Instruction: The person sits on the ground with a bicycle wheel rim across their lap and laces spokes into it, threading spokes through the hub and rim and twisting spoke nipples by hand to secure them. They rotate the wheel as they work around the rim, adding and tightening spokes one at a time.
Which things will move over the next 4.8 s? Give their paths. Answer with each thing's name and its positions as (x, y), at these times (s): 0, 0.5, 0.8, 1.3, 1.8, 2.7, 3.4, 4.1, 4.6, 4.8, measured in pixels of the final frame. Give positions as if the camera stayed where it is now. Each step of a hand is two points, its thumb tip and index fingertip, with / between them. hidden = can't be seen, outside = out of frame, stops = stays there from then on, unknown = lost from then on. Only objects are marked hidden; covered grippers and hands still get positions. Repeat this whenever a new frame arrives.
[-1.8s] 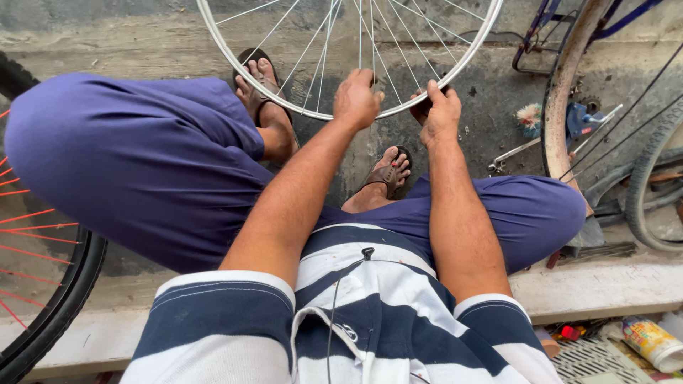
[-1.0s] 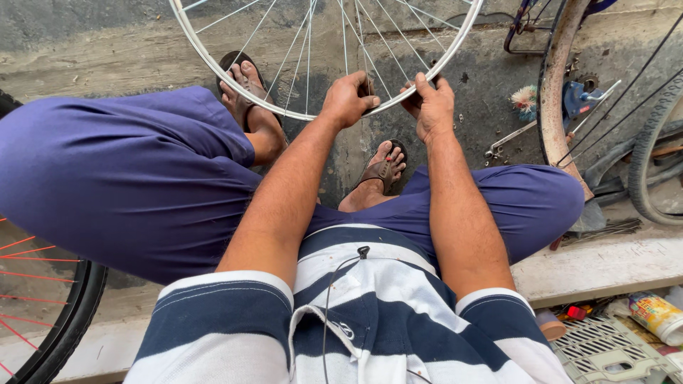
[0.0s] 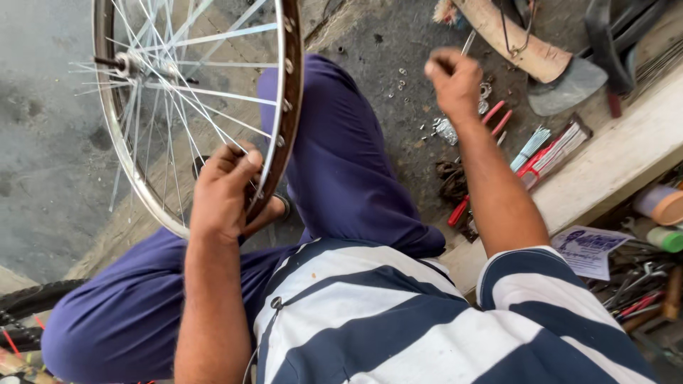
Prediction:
silver spoked bicycle wheel: (192, 80) (196, 83) (200, 89) (205, 110) (210, 118) (207, 130) (204, 111) (203, 120) (186, 105) (179, 100)
small silver spoke nipple: hidden hidden hidden hidden hidden hidden hidden hidden (416, 90) (400, 109)
left hand: (256, 151)/(255, 149) (270, 154)/(269, 150) (274, 139)/(275, 135) (271, 135)/(277, 137) (273, 139)/(279, 133) (267, 139)/(275, 131) (269, 136)/(277, 127) (271, 135)/(279, 128) stops
right hand: (426, 63)/(429, 57) (402, 85)/(404, 79) (403, 78)/(406, 75) (422, 93)/(418, 89) (419, 95)/(419, 88) (431, 119)/(425, 117) (413, 90)/(417, 87) (414, 122)/(419, 120) (423, 98)/(421, 80) (408, 116)/(407, 101)

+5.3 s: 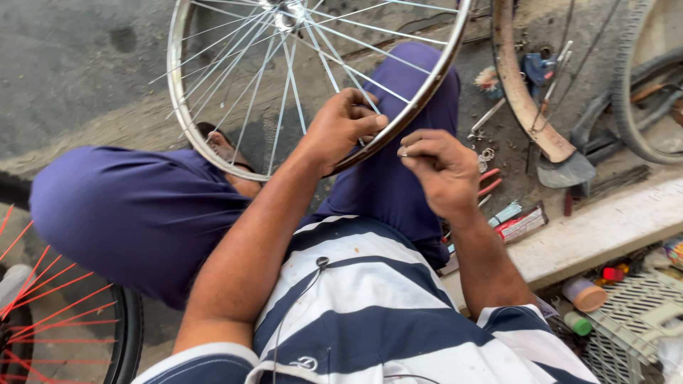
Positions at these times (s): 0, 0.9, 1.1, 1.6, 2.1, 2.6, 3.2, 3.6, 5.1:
silver spoked bicycle wheel: (307, 45) (304, 44) (304, 43) (299, 21) (303, 24) (300, 18) (299, 16) (297, 7) (297, 15)
left hand: (384, 119)/(377, 105) (384, 118)/(376, 106) (386, 118)/(377, 104) (389, 115)/(380, 101) (389, 113)/(382, 100) (389, 110)/(382, 98) (389, 103)/(382, 95) (386, 100)/(380, 91) (384, 94)/(376, 90)
right hand: (411, 156)/(414, 153) (394, 134)/(412, 126) (393, 133)/(411, 130) (393, 132)/(405, 131) (395, 131)/(404, 132) (394, 130)/(403, 130) (396, 128)/(403, 125) stops

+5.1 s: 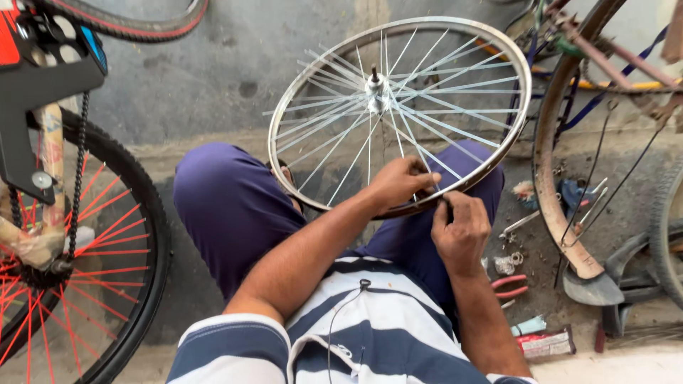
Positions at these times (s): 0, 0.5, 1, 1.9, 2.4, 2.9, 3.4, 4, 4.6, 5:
silver spoked bicycle wheel: (386, 107) (389, 108) (390, 106) (389, 103) (389, 101) (396, 105) (399, 115) (382, 137) (396, 131) (400, 128)
left hand: (435, 174)/(428, 171) (352, 101)/(349, 99) (363, 132)/(359, 115) (333, 103)/(338, 78) (322, 97)/(325, 96) (369, 160)/(360, 160) (400, 195)/(395, 190) (425, 191)/(419, 184) (425, 187)/(416, 181) (429, 187)/(421, 179)
right hand: (443, 199)/(449, 196) (444, 199)/(450, 195) (444, 197)/(451, 193) (443, 195)/(450, 190) (442, 194)/(450, 190) (442, 199)/(452, 196) (448, 203)/(452, 200) (492, 171)/(500, 165) (469, 234)/(472, 231) (468, 215)/(469, 216)

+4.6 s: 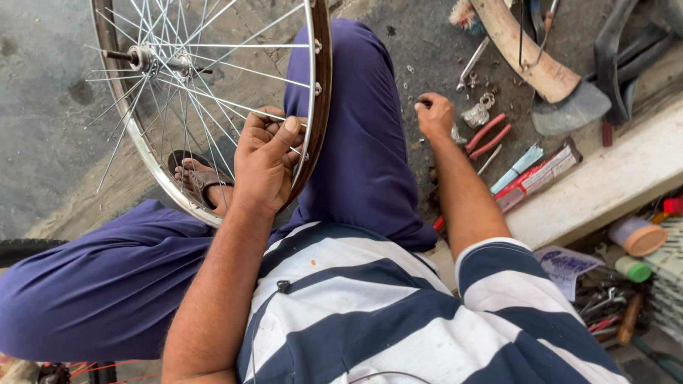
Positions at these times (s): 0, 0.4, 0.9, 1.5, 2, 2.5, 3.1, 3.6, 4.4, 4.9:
silver spoked bicycle wheel: (203, 73) (208, 63) (213, 77) (202, 71) (194, 74) (199, 79) (196, 86) (194, 88) (190, 94) (188, 101)
small silver spoke nipple: hidden hidden hidden hidden (401, 97) (353, 139) hidden hidden hidden hidden
left hand: (291, 120)/(281, 114) (297, 115)/(287, 107) (295, 114)/(287, 112) (301, 103)/(296, 98) (300, 107)/(295, 106) (299, 108)/(294, 105) (300, 108)/(295, 107) (300, 109)/(296, 108) (305, 122)/(283, 115) (308, 127)/(302, 109)
right hand: (416, 102)/(419, 95) (407, 79)/(409, 79) (454, 108)/(451, 104) (434, 82)/(432, 80) (416, 89)/(407, 86) (357, 143)/(354, 132) (322, 129)/(336, 121) (319, 132)/(321, 131) (315, 131)/(317, 130) (316, 134)/(314, 134)

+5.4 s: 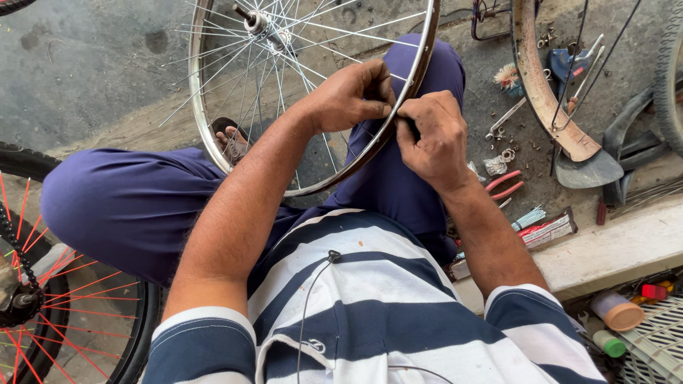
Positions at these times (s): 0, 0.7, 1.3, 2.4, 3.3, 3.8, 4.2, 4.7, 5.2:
silver spoked bicycle wheel: (301, 53) (304, 52) (307, 56) (334, 53) (335, 30) (331, 27) (330, 23) (303, 31) (293, 34)
left hand: (388, 114)/(387, 96) (389, 114)/(386, 97) (392, 108)/(393, 91) (393, 111)/(392, 98) (398, 107)/(400, 91) (397, 106)/(399, 93) (406, 81)/(401, 70) (431, 116)/(434, 101) (410, 115)/(414, 102)
right hand: (398, 118)/(401, 113) (397, 118)/(402, 111) (400, 119)/(403, 112) (459, 162)/(464, 159) (453, 112)/(455, 112) (452, 107)/(457, 106) (458, 123)/(458, 121) (437, 118)/(438, 109) (421, 121)/(421, 112)

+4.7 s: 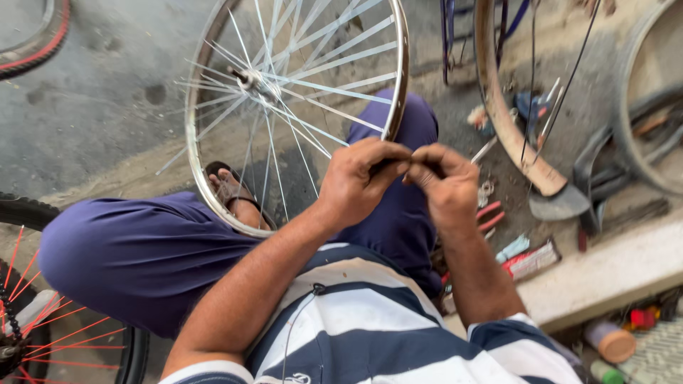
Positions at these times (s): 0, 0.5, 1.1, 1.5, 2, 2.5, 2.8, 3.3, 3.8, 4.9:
silver spoked bicycle wheel: (286, 98) (278, 100) (278, 96) (275, 102) (278, 122) (290, 115) (291, 118) (288, 117) (298, 126) (317, 110)
left hand: (403, 167)/(405, 153) (385, 166)/(388, 154) (331, 170)/(307, 153) (321, 166)/(304, 162) (333, 166)/(322, 159) (360, 170)/(358, 171) (365, 171)/(362, 168) (364, 174)/(361, 169) (357, 190)/(351, 171) (358, 191)/(350, 174)
right hand: (411, 166)/(411, 158) (396, 169)/(396, 162) (376, 174)/(373, 168) (373, 176)/(371, 170) (370, 175)/(370, 171) (380, 192)/(383, 190) (370, 197)/(386, 195) (366, 194)/(383, 193) (466, 176)/(482, 176) (431, 154)/(432, 152)

